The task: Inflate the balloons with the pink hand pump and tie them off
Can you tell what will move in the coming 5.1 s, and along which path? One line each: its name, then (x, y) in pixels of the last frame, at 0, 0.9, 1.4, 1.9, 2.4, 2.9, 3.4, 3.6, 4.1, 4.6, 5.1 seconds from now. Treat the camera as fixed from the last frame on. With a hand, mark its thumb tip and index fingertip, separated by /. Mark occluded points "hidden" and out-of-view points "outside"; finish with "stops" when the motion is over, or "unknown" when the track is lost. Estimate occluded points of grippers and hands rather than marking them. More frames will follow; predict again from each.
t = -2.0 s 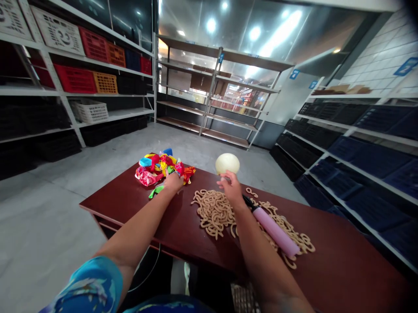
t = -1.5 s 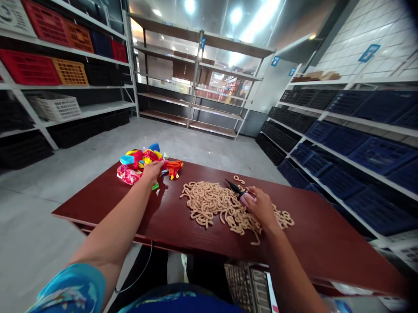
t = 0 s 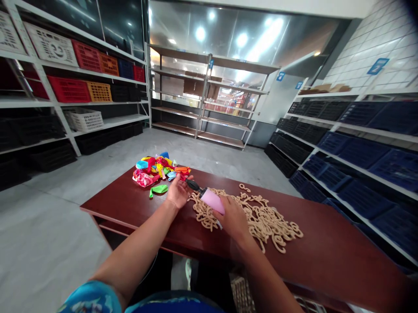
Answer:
pink hand pump: (209, 198) (217, 184) (221, 185) (221, 185) (220, 186) (228, 183) (219, 186) (220, 186) (223, 186) (224, 185) (220, 187)
red Hello Kitty balloon: (181, 171) (175, 163) (158, 152) (160, 145) (170, 145) (147, 120) (168, 152) (163, 148) (161, 139) (150, 128) (170, 150)
left hand: (183, 174)/(189, 178) (186, 150)/(186, 163) (185, 145)/(183, 158) (194, 151)/(193, 149) (202, 157)/(197, 158) (190, 136)/(185, 137) (201, 161)/(197, 162) (200, 156)/(195, 157) (197, 153)/(192, 155) (194, 147)/(189, 148) (204, 163)/(200, 165)
right hand: (215, 210)/(219, 197) (221, 194)/(225, 187) (224, 196)/(227, 191) (223, 196)/(226, 189) (221, 197)/(225, 192) (225, 194)/(231, 187) (220, 197)/(225, 192) stops

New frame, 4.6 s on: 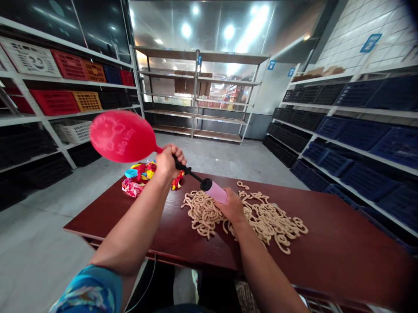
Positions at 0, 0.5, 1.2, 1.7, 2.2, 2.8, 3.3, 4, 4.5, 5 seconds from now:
red Hello Kitty balloon: (123, 136) (153, 157) (133, 147) (123, 138) (150, 150) (86, 116) (148, 163) (154, 149) (60, 100) (151, 160)
left hand: (178, 151)/(172, 153) (193, 166)/(188, 169) (182, 155)/(177, 158) (181, 152)/(175, 154) (193, 162)/(189, 165) (173, 144)/(166, 146) (196, 162)/(190, 164) (199, 164)/(194, 166) (166, 143)/(158, 145) (194, 167)/(189, 169)

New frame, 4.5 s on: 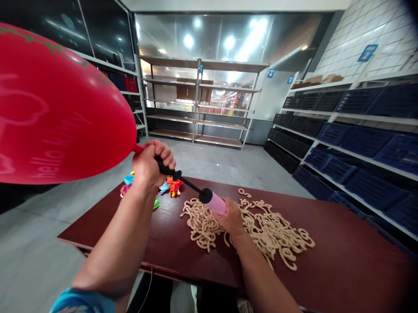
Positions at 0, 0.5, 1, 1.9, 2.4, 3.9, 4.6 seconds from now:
pink hand pump: (213, 201) (209, 202) (214, 202) (217, 200) (212, 201) (209, 200) (202, 202)
red Hello Kitty balloon: (59, 109) (150, 167) (70, 134) (77, 140) (128, 159) (135, 154) (79, 137)
left hand: (166, 151)/(157, 153) (194, 174)/(189, 177) (173, 157)/(167, 159) (174, 156)/(167, 159) (190, 169)/(185, 171) (192, 170)/(188, 172) (171, 157)/(166, 159)

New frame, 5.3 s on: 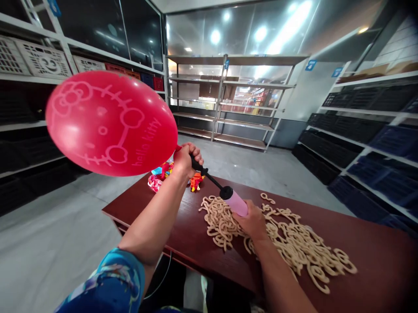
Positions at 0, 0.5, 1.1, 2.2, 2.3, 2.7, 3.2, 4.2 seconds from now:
pink hand pump: (233, 200) (230, 200) (263, 231) (287, 247) stops
red Hello Kitty balloon: (112, 123) (173, 159) (160, 161) (277, 223) (289, 199) (277, 189) (195, 155) (180, 165)
left hand: (197, 150)/(191, 152) (214, 171)/(210, 172) (211, 180)/(207, 180) (230, 217)/(227, 213) (236, 222)/(232, 222) (229, 210)/(228, 221) (198, 188)/(197, 192) (197, 188)/(198, 193)
right hand: (236, 210)/(242, 203) (232, 211)/(239, 201) (240, 220)/(238, 205) unknown

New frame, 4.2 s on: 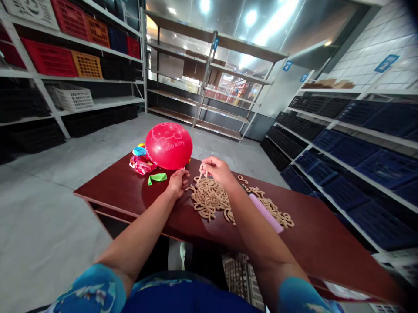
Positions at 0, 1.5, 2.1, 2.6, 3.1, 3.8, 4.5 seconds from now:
red Hello Kitty balloon: (169, 146) (210, 158) (197, 150) (216, 166) (225, 164) (214, 162) (208, 161)
beige string piece: (203, 172) (180, 180) (194, 178) (201, 179) (202, 180) (203, 183) (208, 184)
left hand: (186, 169)/(186, 173) (199, 180)/(195, 184) (205, 178)/(204, 180) (206, 180)/(205, 182) unknown
right hand: (204, 166)/(203, 164) (188, 164)/(184, 156) (198, 185)/(191, 182) (197, 189)/(195, 184) (204, 189)/(207, 192) (206, 184)/(204, 184) (211, 183)/(212, 184)

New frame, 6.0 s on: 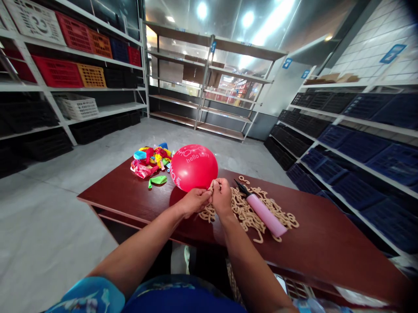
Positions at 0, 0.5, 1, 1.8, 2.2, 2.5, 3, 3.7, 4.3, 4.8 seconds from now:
pink hand pump: (262, 210) (262, 210) (262, 210) (262, 210) (255, 203) (234, 199) (219, 205) (214, 201) (218, 179) (234, 174)
red Hello Kitty balloon: (194, 168) (195, 169) (202, 160) (215, 145) (215, 145) (215, 145) (215, 145) hidden hidden hidden
green balloon: (158, 180) (158, 180) (158, 180) (157, 180) (173, 177) (181, 177) (180, 174) (181, 177) (176, 160) (173, 119)
left hand: (212, 190)/(210, 200) (212, 197)/(206, 204) (206, 194)/(205, 196) (150, 185)/(149, 184) (172, 182)/(172, 180) (184, 181)/(184, 178) (186, 178)/(183, 176) (185, 172)/(196, 181) (187, 148)/(189, 161) (187, 121)/(186, 136)
right hand: (216, 182)/(214, 183) (215, 183)/(213, 185) (204, 185)/(203, 187) (234, 177)/(236, 176) (255, 211)/(265, 207) (238, 210)/(241, 198) (224, 217)/(226, 202) (218, 212)/(222, 199) (216, 190)/(224, 176) (229, 185)/(235, 178)

